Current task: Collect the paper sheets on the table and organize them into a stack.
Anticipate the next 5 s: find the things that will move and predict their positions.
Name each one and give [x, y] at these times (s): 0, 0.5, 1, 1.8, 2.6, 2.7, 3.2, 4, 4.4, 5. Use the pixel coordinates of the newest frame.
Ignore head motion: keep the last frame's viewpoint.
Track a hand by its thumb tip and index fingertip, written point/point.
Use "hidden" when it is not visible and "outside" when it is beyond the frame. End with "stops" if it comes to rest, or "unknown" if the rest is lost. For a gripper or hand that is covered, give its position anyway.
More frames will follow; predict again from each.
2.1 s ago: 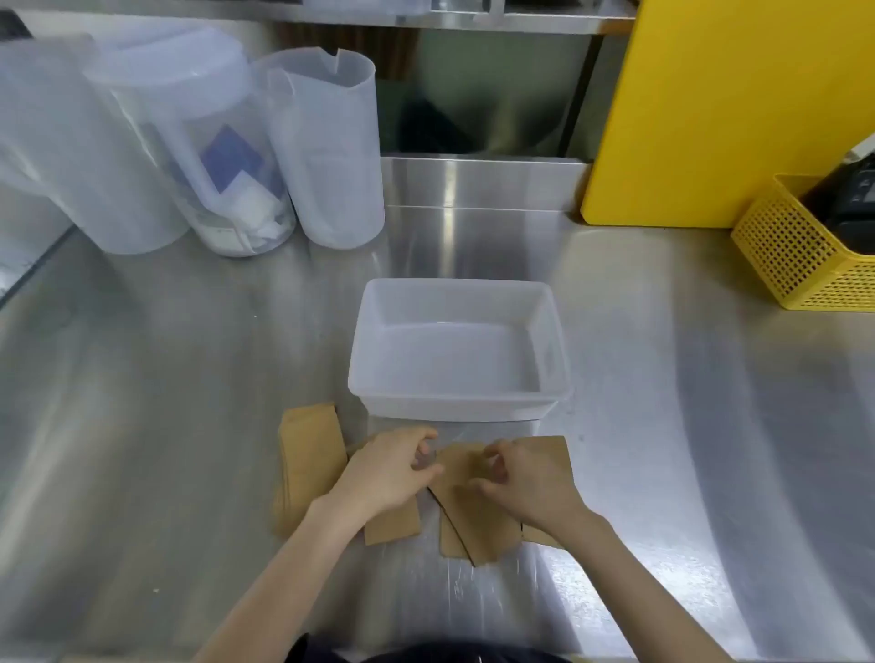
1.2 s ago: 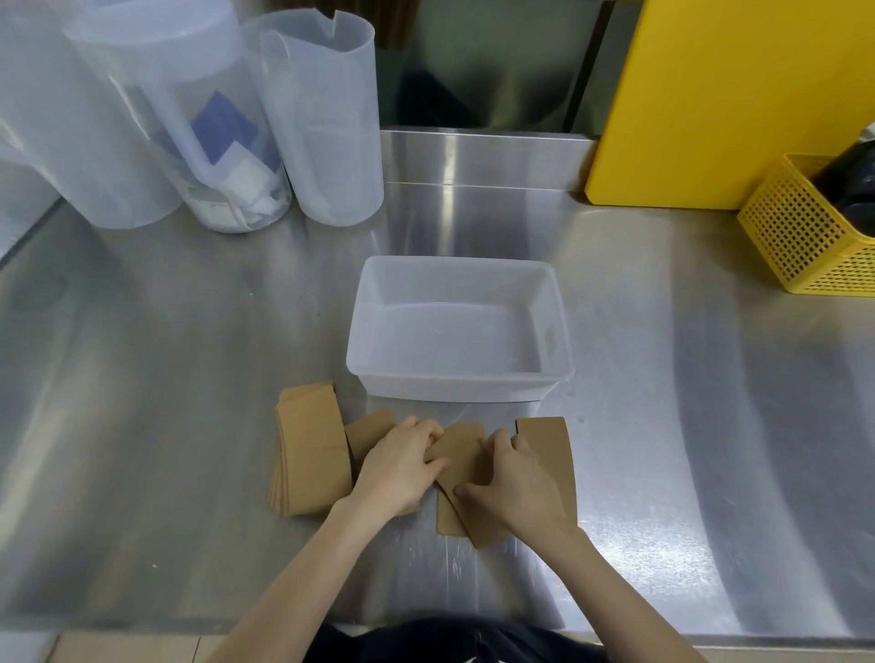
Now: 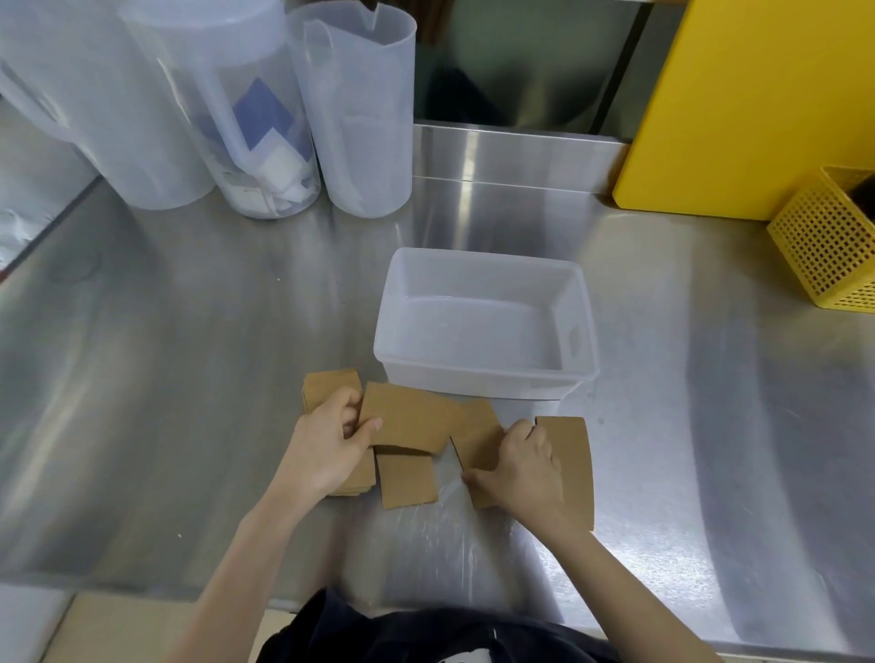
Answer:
brown paper sheet: [481, 450] [524, 445] [478, 440] [469, 442] hidden hidden hidden hidden hidden hidden
brown paper sheet: [569, 472] [569, 472] [569, 472] [554, 463] [446, 434] [432, 425] [339, 406] [355, 408] [370, 419] hidden
brown paper sheet: [406, 470] [406, 470] [406, 470] [406, 470] [406, 470] [406, 470] [385, 460] [452, 448] [430, 439] [427, 428]
left hand: [377, 413]/[368, 410] [383, 412]/[379, 410] [428, 430]/[432, 415] [414, 431]/[414, 432] [417, 422]/[419, 416] [397, 412]/[401, 401] [294, 407]/[299, 390] [311, 404]/[315, 388] [345, 411]/[355, 409] [393, 413]/[397, 402]
right hand: [469, 468]/[509, 438] [544, 430]/[527, 433] [476, 417]/[472, 398] [534, 480]/[573, 449] [457, 464]/[453, 386] [452, 455]/[458, 379] [393, 464]/[435, 431] [498, 444]/[496, 426] [481, 422]/[471, 402] [448, 433]/[473, 383]

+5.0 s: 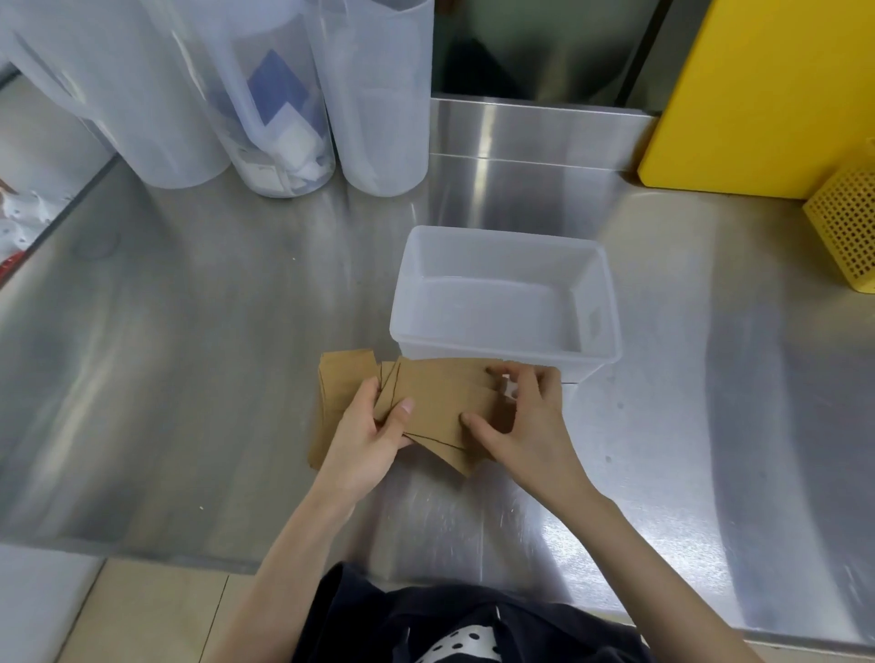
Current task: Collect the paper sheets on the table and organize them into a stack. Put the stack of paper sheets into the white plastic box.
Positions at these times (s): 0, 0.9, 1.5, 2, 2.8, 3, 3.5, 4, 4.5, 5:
stack of brown paper sheets: [344, 406] [344, 406] [344, 406] [344, 406] [344, 406] [344, 406] [344, 402] [354, 413] [410, 432] [475, 399]
left hand: [410, 392]/[414, 381] [468, 454]/[472, 418] [473, 442]/[475, 422] [446, 400]/[438, 367] [352, 385]/[321, 334] [351, 394]/[297, 352] [362, 386]/[325, 381] [372, 411]/[334, 376] [412, 454]/[389, 389] [472, 444]/[450, 373]
right hand: [465, 413]/[491, 363] [531, 464]/[536, 421] [528, 456]/[526, 428] [501, 422]/[503, 405] [363, 396]/[384, 391] [361, 400]/[385, 395] [350, 376]/[363, 388] [353, 406]/[364, 403] [417, 435]/[425, 407] [474, 437]/[495, 372]

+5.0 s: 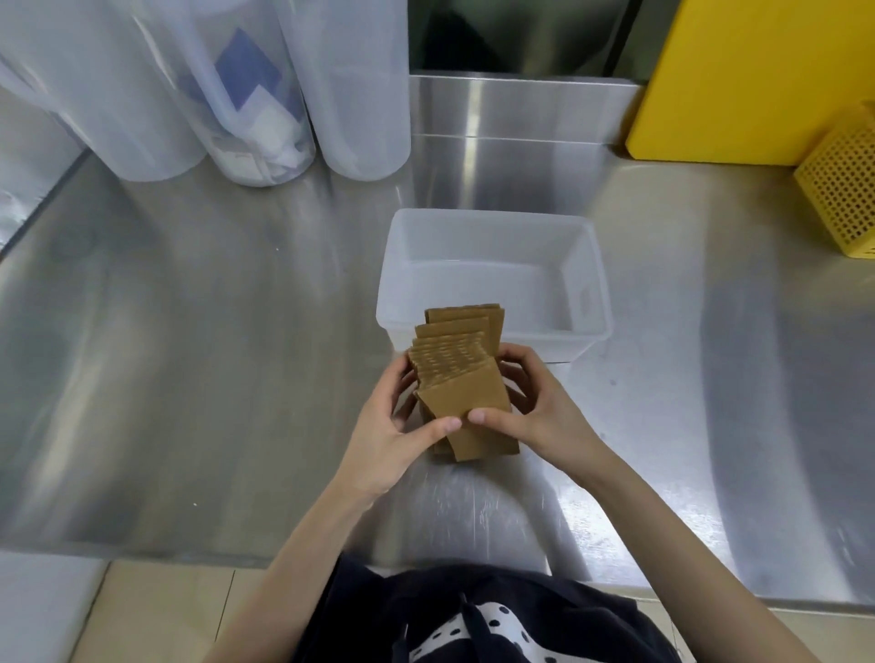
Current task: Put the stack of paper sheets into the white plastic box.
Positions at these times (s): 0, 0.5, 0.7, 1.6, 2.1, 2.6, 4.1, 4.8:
stack of brown paper sheets: [461, 381] [465, 395] [467, 396] [478, 405] [463, 417] [463, 417] [467, 411] [470, 283]
left hand: [462, 427]/[437, 356] [474, 439]/[458, 369] [473, 438]/[437, 344] [472, 452]/[444, 374] [457, 464]/[414, 371] [452, 458]/[404, 383] [434, 436]/[430, 378] [430, 288]/[424, 235]
right hand: [464, 420]/[483, 354] [458, 448]/[475, 370] [462, 448]/[482, 372] [501, 452]/[492, 376] [487, 455]/[494, 357] [495, 456]/[510, 366] [507, 449]/[505, 374] [504, 316]/[508, 238]

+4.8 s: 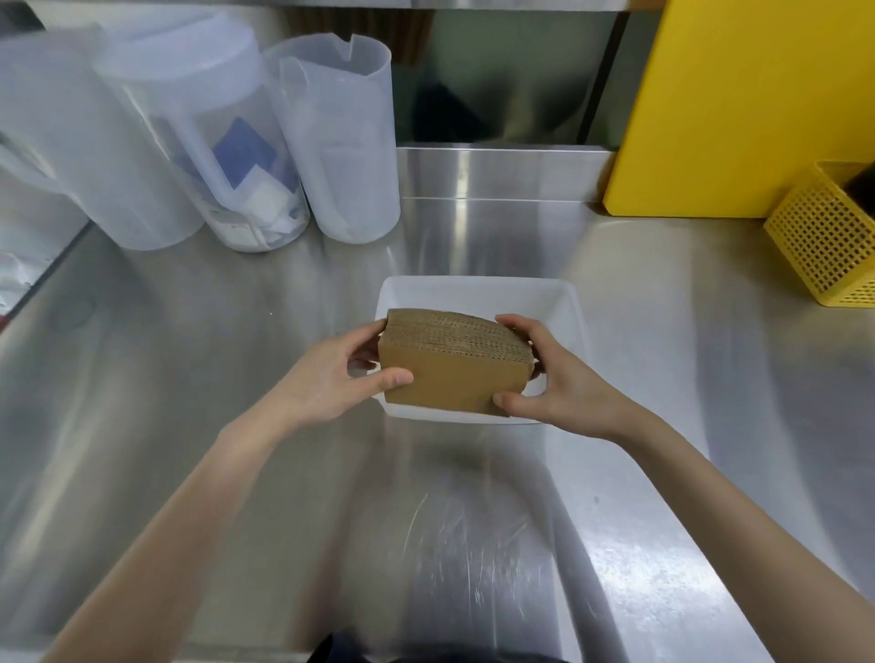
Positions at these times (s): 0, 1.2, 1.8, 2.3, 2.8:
stack of brown paper sheets: [455, 362] [428, 343] [427, 343] [426, 351] [409, 356]
left hand: [416, 374]/[411, 313] [428, 319]/[403, 316] [418, 288]/[423, 278] [378, 309]/[376, 290] [378, 316]/[381, 292]
right hand: [491, 392]/[491, 314] [422, 379]/[441, 381] [421, 359]/[442, 379] [429, 340]/[435, 338] [402, 346]/[415, 349]

